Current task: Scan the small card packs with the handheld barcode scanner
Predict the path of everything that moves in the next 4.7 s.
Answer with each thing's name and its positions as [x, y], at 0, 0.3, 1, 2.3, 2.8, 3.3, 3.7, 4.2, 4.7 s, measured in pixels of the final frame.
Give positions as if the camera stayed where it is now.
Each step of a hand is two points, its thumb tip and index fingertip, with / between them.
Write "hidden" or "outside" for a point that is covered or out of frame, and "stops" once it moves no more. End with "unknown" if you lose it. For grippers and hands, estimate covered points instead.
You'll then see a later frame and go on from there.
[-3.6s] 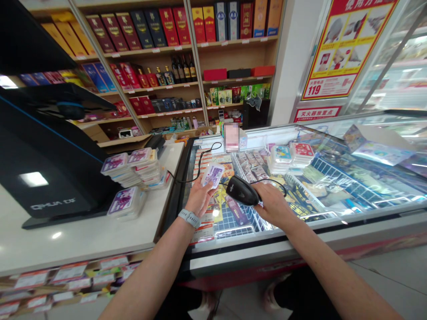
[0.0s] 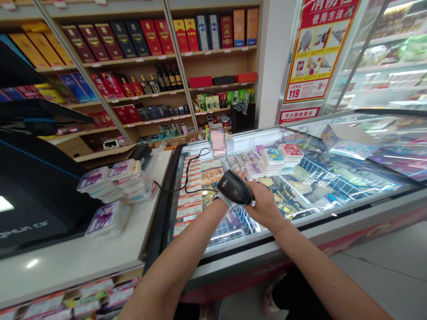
purple card pack: [103, 218] [103, 218] [103, 218] [118, 221] [161, 218] [174, 209] [161, 222] [167, 214] [177, 194]
left hand: [244, 181]/[248, 173] [232, 196]/[234, 181] [171, 214]/[169, 199] [116, 234]/[112, 220] [155, 221]/[158, 216] [173, 222]/[171, 208] [161, 217]/[161, 211] [174, 223]/[172, 208] [183, 206]/[181, 195]

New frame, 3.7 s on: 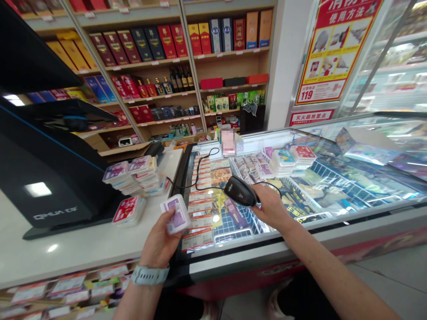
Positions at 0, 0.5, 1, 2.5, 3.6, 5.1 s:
purple card pack: [175, 214] [180, 207] [191, 189] [204, 183] [205, 184] [239, 166]
left hand: [175, 210]/[174, 205] [187, 216]/[185, 202] [195, 201]/[193, 191] [206, 193]/[201, 187] [207, 194]/[202, 187] [236, 174]/[235, 169]

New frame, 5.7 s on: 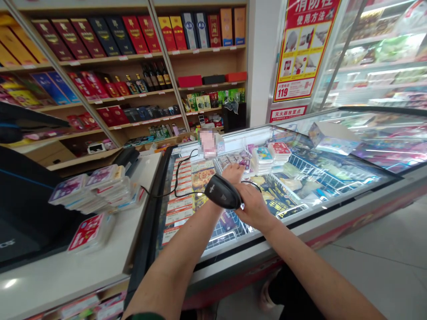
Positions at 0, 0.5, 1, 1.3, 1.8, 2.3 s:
red card pack: [87, 232] [87, 232] [87, 232] [87, 232] [87, 232] [98, 229]

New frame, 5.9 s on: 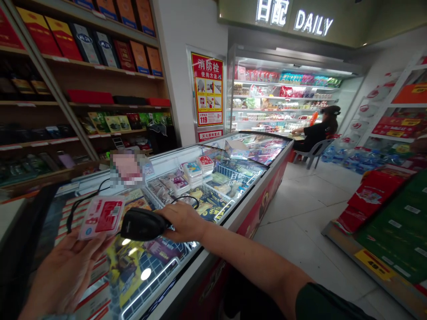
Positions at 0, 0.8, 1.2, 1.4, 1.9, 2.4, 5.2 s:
black handheld barcode scanner: [145, 224] [148, 222] [148, 222] [148, 222] [148, 223] [148, 222] [159, 206]
red card pack: [102, 217] [84, 225] [80, 226] [79, 227] [78, 228] [77, 228] [170, 183]
left hand: [112, 233]/[101, 232] [106, 233]/[97, 228] [102, 235]/[91, 232] [101, 235]/[90, 233] stops
right hand: [158, 235]/[154, 216] [162, 229]/[154, 219] [162, 229]/[155, 219] [162, 229]/[155, 219] [162, 230]/[154, 219] [162, 229]/[156, 220] [165, 217]/[166, 205]

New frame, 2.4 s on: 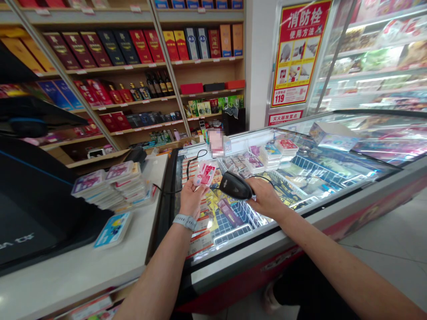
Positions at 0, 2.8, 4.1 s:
black handheld barcode scanner: [236, 187] [247, 176] [239, 184]
red card pack: [206, 174] [256, 159] [256, 159]
right hand: [245, 196]/[242, 187] [251, 187]/[252, 177] [247, 194]/[245, 183]

